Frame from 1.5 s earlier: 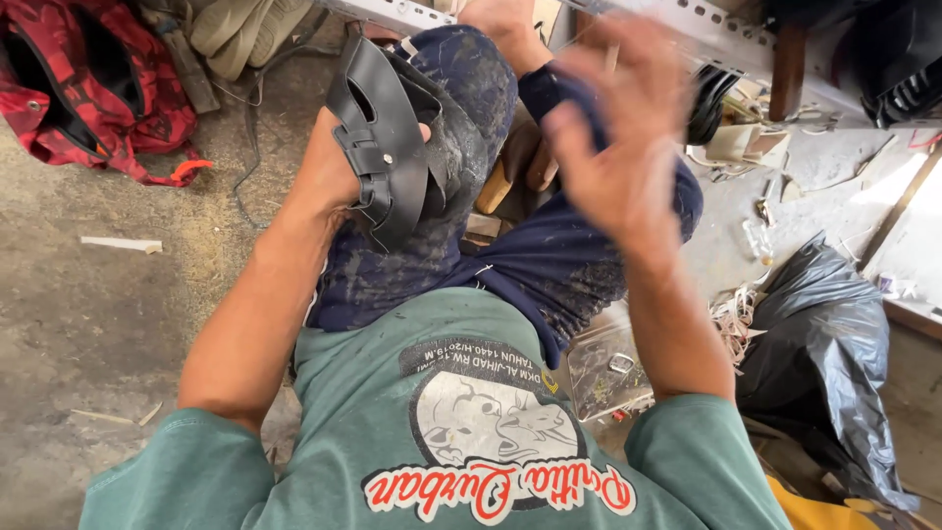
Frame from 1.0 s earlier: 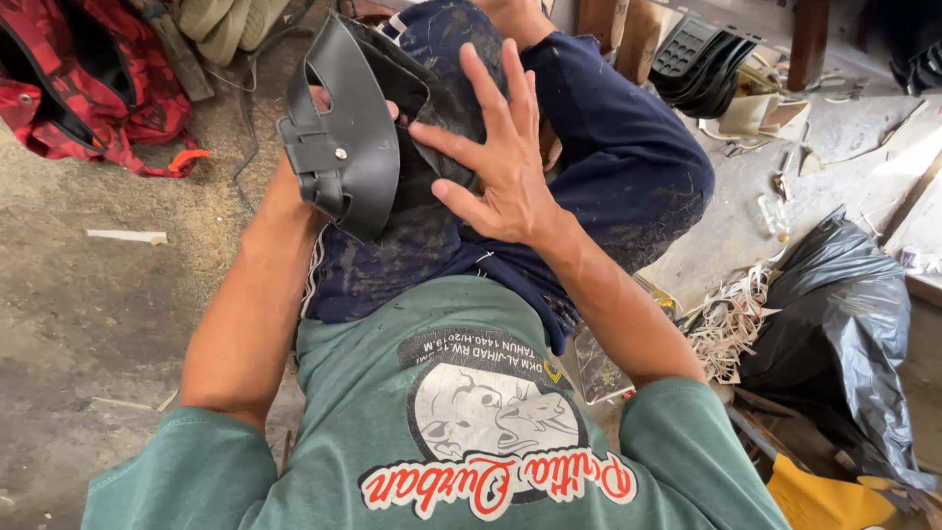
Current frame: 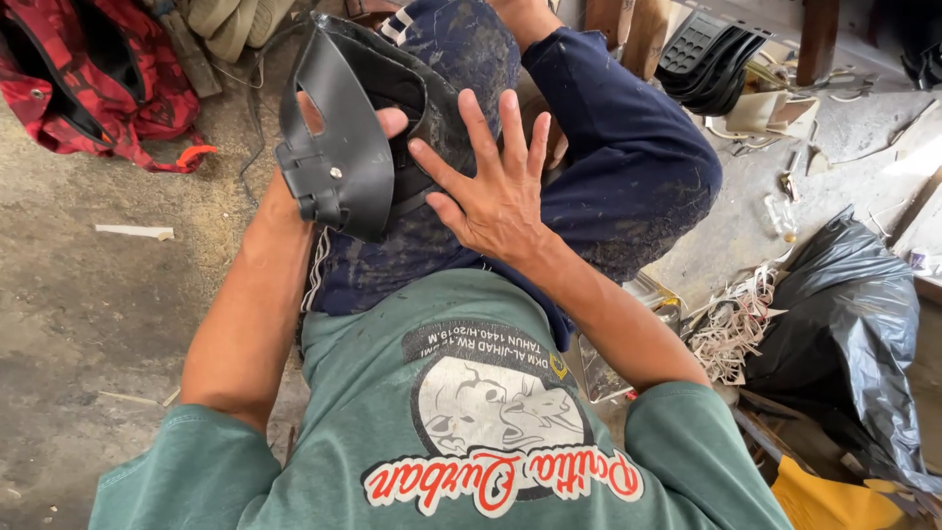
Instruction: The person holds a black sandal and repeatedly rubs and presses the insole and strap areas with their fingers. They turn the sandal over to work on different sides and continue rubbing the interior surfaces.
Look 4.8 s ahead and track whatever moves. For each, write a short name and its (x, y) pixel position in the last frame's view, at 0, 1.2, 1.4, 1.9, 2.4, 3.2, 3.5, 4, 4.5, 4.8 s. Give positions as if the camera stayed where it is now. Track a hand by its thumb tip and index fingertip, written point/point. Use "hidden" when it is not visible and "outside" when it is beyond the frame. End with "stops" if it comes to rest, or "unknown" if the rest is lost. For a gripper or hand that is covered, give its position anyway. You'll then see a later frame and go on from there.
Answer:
black sandal upper with riveted strap: (361, 125) (366, 127) (370, 125) (374, 120) (364, 149) (368, 134) (382, 126) (369, 121) (361, 114) (383, 141)
left hand: (370, 101)/(385, 92) (413, 134)/(362, 135) (416, 133)/(371, 139) (415, 129)/(390, 119) (380, 109)/(345, 91) (413, 135)/(405, 127) (442, 146)/(416, 161) (428, 131)/(416, 126) (423, 122)/(418, 99) (455, 159)/(445, 119)
right hand: (427, 200)/(412, 142) outside outside (446, 190)/(429, 161) (464, 170)/(547, 75) (447, 132)/(550, 54) (477, 124)/(522, 48) unknown

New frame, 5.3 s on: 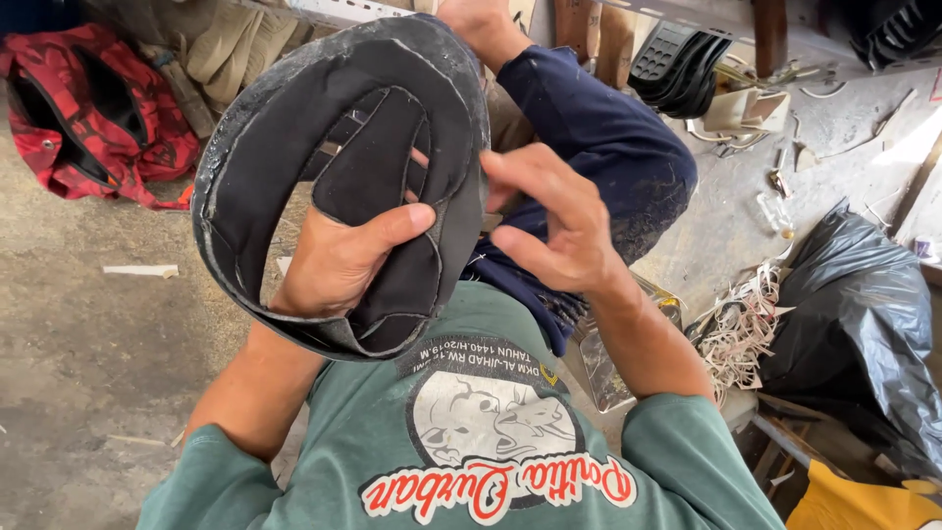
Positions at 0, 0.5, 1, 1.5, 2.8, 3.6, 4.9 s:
black sandal upper with riveted strap: (346, 184) (324, 159) (294, 139) (325, 159) (345, 193) (341, 195) (307, 166)
left hand: (433, 204)/(421, 161) (397, 144)/(385, 142) (371, 142)/(356, 96) (414, 172)/(408, 125) (431, 209)/(421, 164) (406, 183)/(407, 145) (370, 157)/(365, 116)
right hand: (493, 238)/(477, 175) (462, 266)/(437, 245) outside (568, 130)/(562, 83) (488, 261)/(463, 248) (480, 260)/(456, 221) unknown

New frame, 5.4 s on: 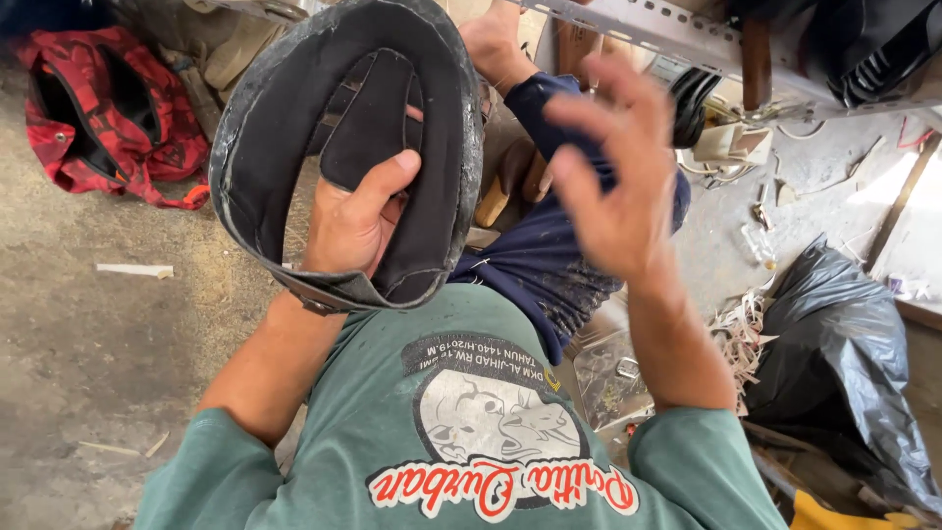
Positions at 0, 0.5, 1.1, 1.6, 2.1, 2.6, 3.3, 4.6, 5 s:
black sandal upper with riveted strap: (347, 155) (388, 194) (355, 178) (348, 173) (382, 172) (345, 157) (361, 190) outside outside
left hand: (414, 155)/(416, 120) (446, 201)/(452, 168) (417, 165)/(420, 131) (409, 162)/(413, 129) (423, 183)/(425, 156) (387, 165)/(387, 136) (396, 204)/(415, 199) (230, 81)/(219, 47) (223, 150)/(222, 134)
right hand: (564, 139)/(558, 100) (508, 243)/(492, 179) (469, 305)/(445, 254) (477, 312)/(455, 253) (526, 194)/(598, 109) (477, 165)/(524, 67) (417, 218)/(401, 149) outside outside

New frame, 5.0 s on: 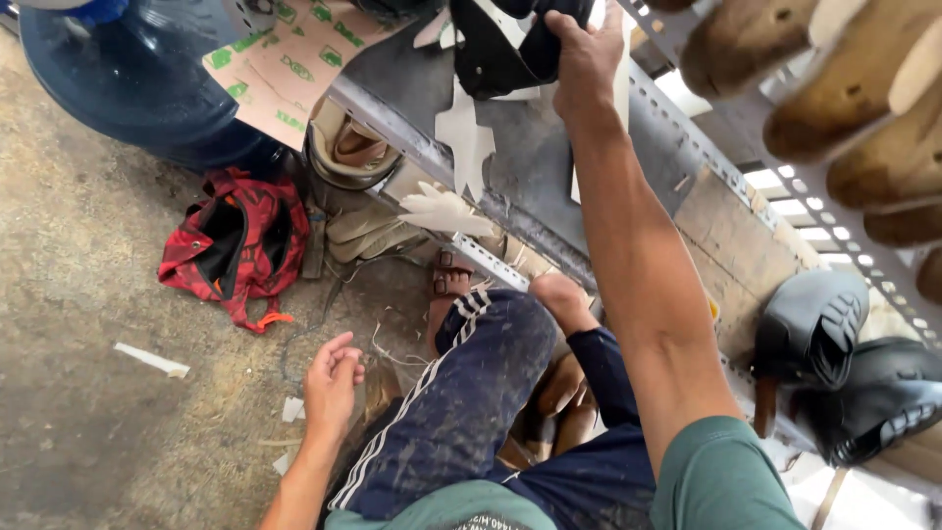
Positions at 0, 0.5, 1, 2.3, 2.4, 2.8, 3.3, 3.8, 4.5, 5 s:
black sandal upper with riveted strap: (508, 41) (520, 50) (434, 105) hidden hidden hidden hidden hidden hidden hidden
black leather sandal upper: (810, 327) (810, 327) (810, 327) (810, 327) (733, 282) (703, 522) outside (847, 355) (874, 396) hidden
black slotted sandal upper: (876, 400) (876, 400) (876, 400) (876, 400) (876, 400) (876, 400) (876, 400) (876, 400) outside (494, 505)
left hand: (351, 355)/(352, 336) (357, 358)/(359, 340) (350, 375)/(345, 368) (424, 400)/(428, 409) (454, 403)/(457, 409) (635, 501)/(633, 437) (597, 451)/(586, 408) (569, 446)/(569, 423) (606, 451)/(610, 432) (575, 503)/(568, 494)
right hand: (548, 16)/outside (552, 33)/(610, 14) (577, 331)/(604, 283) (770, 314)/(808, 310) (787, 349)/(835, 357) outside outside (812, 379)/(854, 382) outside (680, 479)/(664, 411)

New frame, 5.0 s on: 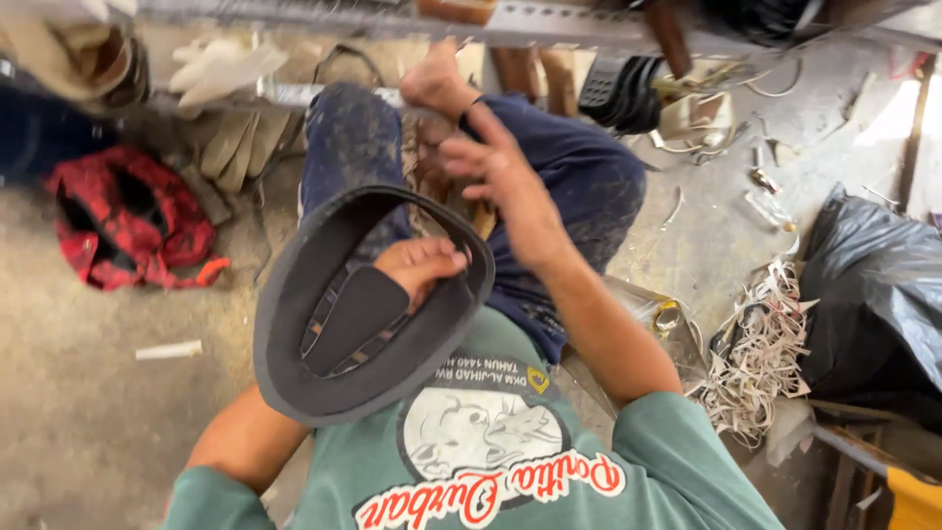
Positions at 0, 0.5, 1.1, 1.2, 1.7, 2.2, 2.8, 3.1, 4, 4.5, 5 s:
black slotted sandal upper: (368, 306) (345, 373) (358, 341) (348, 333) (311, 286) (287, 270) (371, 251) (300, 270) (328, 188) (354, 188) (335, 182)
left hand: (468, 268)/(464, 265) (417, 278)/(402, 302) (412, 294)/(407, 265) (413, 291)/(403, 265) (380, 254)/(382, 253) (390, 243)/(378, 257) (373, 245)/(363, 272) (361, 239)/(362, 230) (338, 202)/(349, 188) (341, 198)/(348, 182) (328, 211)/(344, 169)
right hand: (494, 170)/(478, 117) (438, 259)/(453, 181) (422, 267)/(440, 186) (417, 254)/(433, 182) (399, 233)/(405, 165) (386, 238)/(392, 161) (415, 192)/(412, 127) (371, 195)/(380, 111) (471, 49)/(487, 22) unknown

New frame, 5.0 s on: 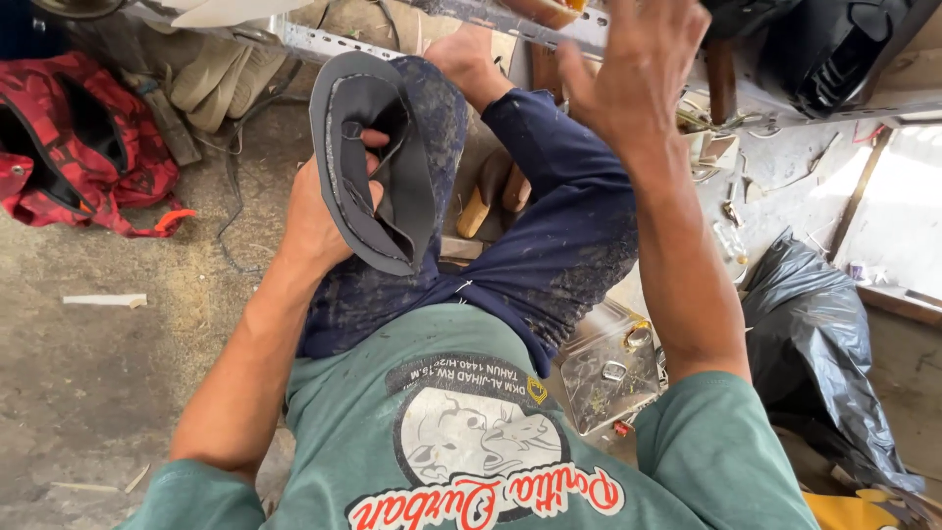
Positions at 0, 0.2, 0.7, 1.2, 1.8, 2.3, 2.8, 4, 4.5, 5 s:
black slotted sandal upper: (374, 162) (368, 149) (385, 139) (373, 145) (368, 152) (400, 203) (383, 231) (360, 169) (328, 238) (370, 239)
left hand: (359, 192)/(383, 146) (365, 186)/(388, 146) (376, 171)/(400, 141) (373, 169)/(394, 137) (366, 168)/(390, 140) (380, 212)/(374, 202) (379, 190)/(376, 184) (374, 137)/(383, 125) (358, 138)/(363, 152) (373, 166)/(375, 150)
right hand: (569, 54)/outside (573, 53)/outside (458, 185)/(427, 148) (456, 179)/(422, 127) (455, 184)/(408, 145) unknown

